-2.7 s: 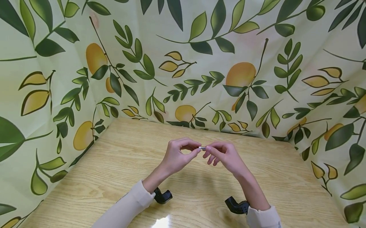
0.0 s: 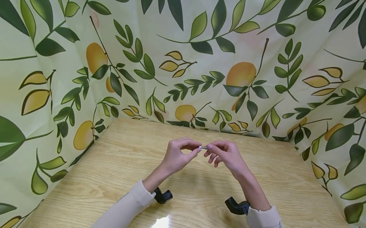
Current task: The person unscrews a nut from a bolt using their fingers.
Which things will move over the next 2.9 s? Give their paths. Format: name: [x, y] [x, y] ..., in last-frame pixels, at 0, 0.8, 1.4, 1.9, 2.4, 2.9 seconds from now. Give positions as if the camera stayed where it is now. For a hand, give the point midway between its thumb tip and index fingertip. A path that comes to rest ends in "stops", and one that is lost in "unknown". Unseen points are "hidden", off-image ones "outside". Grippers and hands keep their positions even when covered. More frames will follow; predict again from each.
silver metal bolt: [204, 148] [203, 147] [199, 145] [188, 144] [186, 145] [187, 149]
left hand: [203, 149] [203, 148] [198, 146] [188, 144] [186, 145] [188, 150]

